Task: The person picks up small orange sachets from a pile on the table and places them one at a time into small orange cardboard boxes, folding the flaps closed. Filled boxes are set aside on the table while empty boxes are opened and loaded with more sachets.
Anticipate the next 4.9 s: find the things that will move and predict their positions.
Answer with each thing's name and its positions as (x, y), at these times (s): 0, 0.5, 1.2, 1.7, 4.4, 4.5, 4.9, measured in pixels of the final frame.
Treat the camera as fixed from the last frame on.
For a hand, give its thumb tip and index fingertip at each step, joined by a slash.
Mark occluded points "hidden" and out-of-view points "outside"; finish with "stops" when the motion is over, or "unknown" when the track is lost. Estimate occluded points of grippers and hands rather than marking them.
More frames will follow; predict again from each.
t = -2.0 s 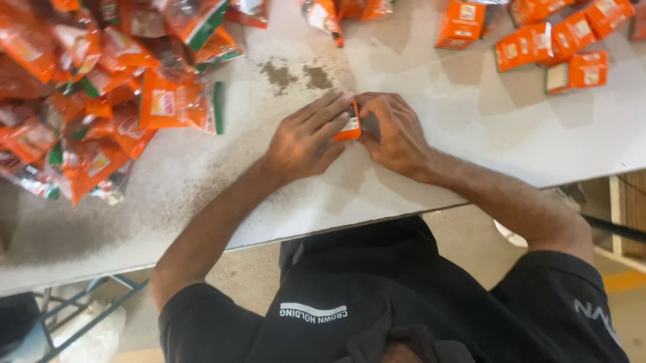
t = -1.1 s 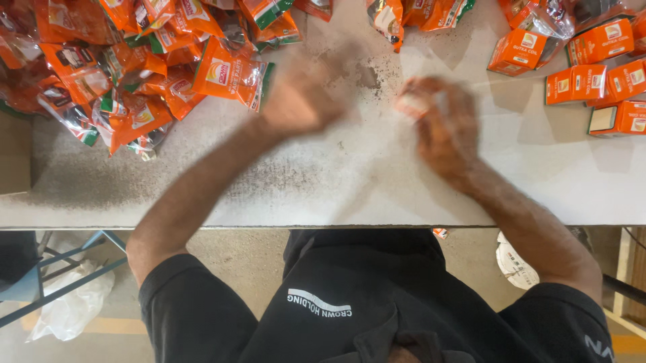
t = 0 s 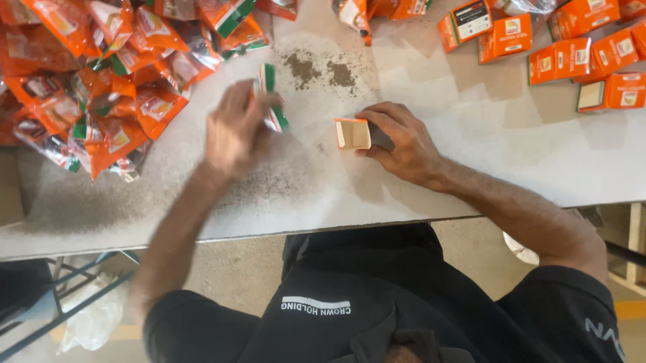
small orange cardboard box: (353, 134) (347, 119) (351, 127) (349, 130) hidden hidden hidden
orange sachet with green edge: (266, 99) (351, 129) (351, 126) (349, 130) hidden hidden hidden
orange sachet with green edge: hidden hidden hidden hidden (428, 51) (410, 39) (406, 26)
orange sachet with green edge: hidden hidden hidden hidden (398, 92) (357, 73) (285, 70)
left hand: (264, 121)/(273, 103) (344, 148)/(345, 123) (352, 127)/(348, 115) (341, 132)/(351, 119) (470, 113)/(492, 90) (425, 95)/(440, 63) (376, 77)/(407, 51)

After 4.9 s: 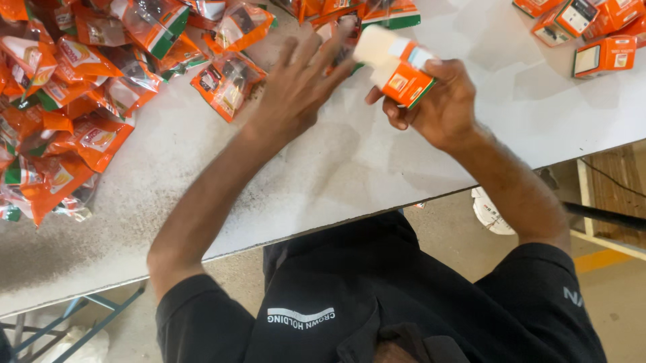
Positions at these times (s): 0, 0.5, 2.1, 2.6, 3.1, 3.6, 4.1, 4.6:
small orange cardboard box: (402, 75) (349, 103) (331, 10) (300, 120) (302, 127) (295, 128) (301, 133) (310, 131)
orange sachet with green edge: (335, 30) (281, 90) (280, 137) (304, 139) (305, 125) (292, 127) hidden hidden
left hand: (317, 81)/(341, 54) (284, 116)/(284, 91) (285, 143)/(274, 144) (301, 147)/(306, 138) (298, 131)/(296, 120) (296, 131)/(292, 117) (294, 129)/(295, 123) (303, 147)/(299, 132)
right hand: (431, 64)/(394, 64) (362, 130)/(348, 92) (355, 36)/(364, 28) (318, 141)/(307, 106) (309, 150)/(297, 110) (315, 149)/(303, 119) (314, 148)/(303, 126) (323, 146)/(326, 120)

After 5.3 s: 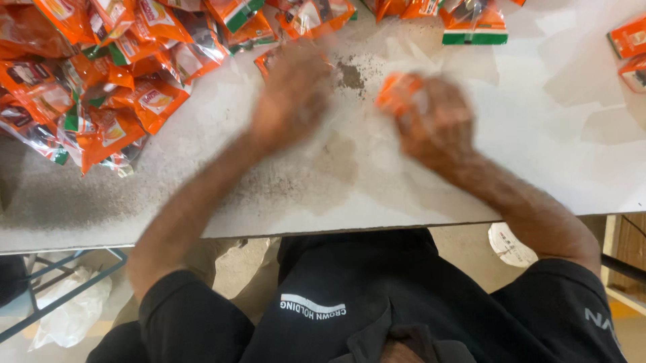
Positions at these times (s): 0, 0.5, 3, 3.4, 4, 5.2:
small orange cardboard box: (400, 95) (535, 44) stops
orange sachet with green edge: (283, 63) hidden (311, 96) (275, 87) (365, 161) (357, 124)
left hand: (327, 82)/(333, 56) (356, 42)/(369, 25) (317, 114)/(312, 77) (277, 105)/(280, 76) (363, 167)/(349, 167) (346, 122)/(343, 105)
right hand: (394, 105)/(397, 82) (386, 123)/(418, 55) unknown

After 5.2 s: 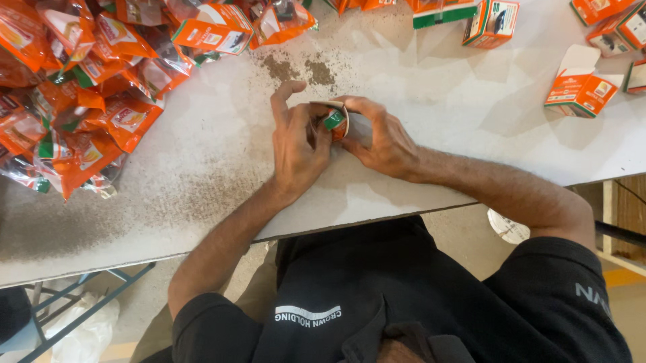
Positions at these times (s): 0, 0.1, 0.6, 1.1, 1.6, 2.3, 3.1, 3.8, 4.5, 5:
small orange cardboard box: (331, 121) (329, 120) (326, 120) (333, 121) (335, 118) (463, 28) stops
small orange cardboard box: (213, 33) (213, 33) (213, 33) (213, 33) (213, 33) (360, 96) (339, 104) (335, 111) (336, 112) (342, 113)
orange sachet with green edge: (283, 22) (283, 22) (283, 22) (283, 22) (283, 22) (293, 17) (351, 120) (341, 112) hidden hidden
left hand: (324, 121)/(318, 104) (321, 123)/(308, 100) (314, 125)/(319, 109) (329, 142)/(329, 120) (321, 140)/(314, 124) (306, 34)/(295, 24) (343, 130)/(344, 110) (337, 106)/(328, 101) (336, 112)/(334, 107) (332, 128)/(335, 112)
right hand: (341, 142)/(349, 102) (340, 142)/(353, 99) (343, 138)/(329, 112) (343, 140)/(348, 114) (351, 131)/(344, 99) (343, 124)/(362, 70) (347, 133)/(351, 96) (346, 137)/(353, 91) (346, 130)/(344, 101) (345, 132)/(355, 101)

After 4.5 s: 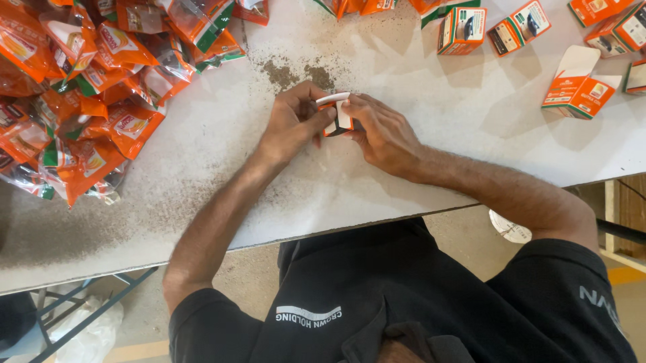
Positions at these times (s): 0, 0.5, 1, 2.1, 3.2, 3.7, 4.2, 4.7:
small orange cardboard box: (336, 115) (343, 116) (359, 104) hidden hidden hidden hidden hidden
small orange cardboard box: (578, 91) (578, 91) (578, 91) (394, 132) (339, 100) (332, 109) (329, 107) (335, 112)
orange sachet with green edge: hidden hidden hidden hidden (339, 121) (335, 113) (325, 109) hidden
small orange cardboard box: hidden hidden hidden hidden (264, 80) (275, 76) (257, 27) (257, 27)
left hand: (336, 114)/(334, 110) (333, 131)/(336, 115) (332, 149)/(331, 123) outside (343, 137)/(335, 109) (335, 111)/(322, 87) (326, 115)/(323, 97) (327, 122)/(335, 100)
right hand: (346, 133)/(345, 105) (346, 135)/(355, 104) (348, 123)/(355, 80) (385, 131)/(393, 90) (351, 132)/(343, 85) (341, 134)/(340, 89) (344, 134)/(335, 103) (343, 134)/(346, 106)

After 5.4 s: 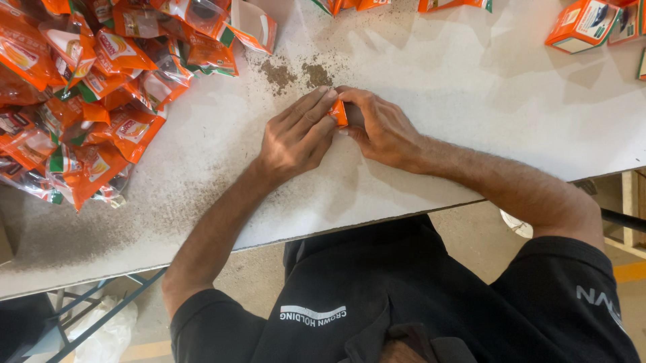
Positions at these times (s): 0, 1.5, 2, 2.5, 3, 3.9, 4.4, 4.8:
small orange cardboard box: (338, 113) (467, 8) stops
small orange cardboard box: (252, 27) (329, 107) (342, 108) (334, 108) (329, 108) (336, 114) (333, 114) (336, 123)
orange sachet with green edge: hidden (196, 49) (347, 133) (334, 110) (324, 112) hidden hidden hidden
orange sachet with green edge: (200, 15) (238, 25) (303, 63) (303, 63) (304, 55) (305, 43) stops
left hand: (331, 122)/(328, 117) (238, 65)/(212, 20) (342, 139)/(337, 132) (330, 111)/(324, 99) (322, 120)/(327, 97) (329, 108)/(330, 97) (332, 129)/(329, 116) (334, 152)/(330, 130)
right hand: (343, 133)/(344, 96) (344, 130)/(337, 81) (345, 128)/(340, 96) (344, 138)/(339, 97) (343, 134)/(334, 103) (343, 134)/(341, 112) (340, 132)/(352, 104) (345, 143)/(343, 109)

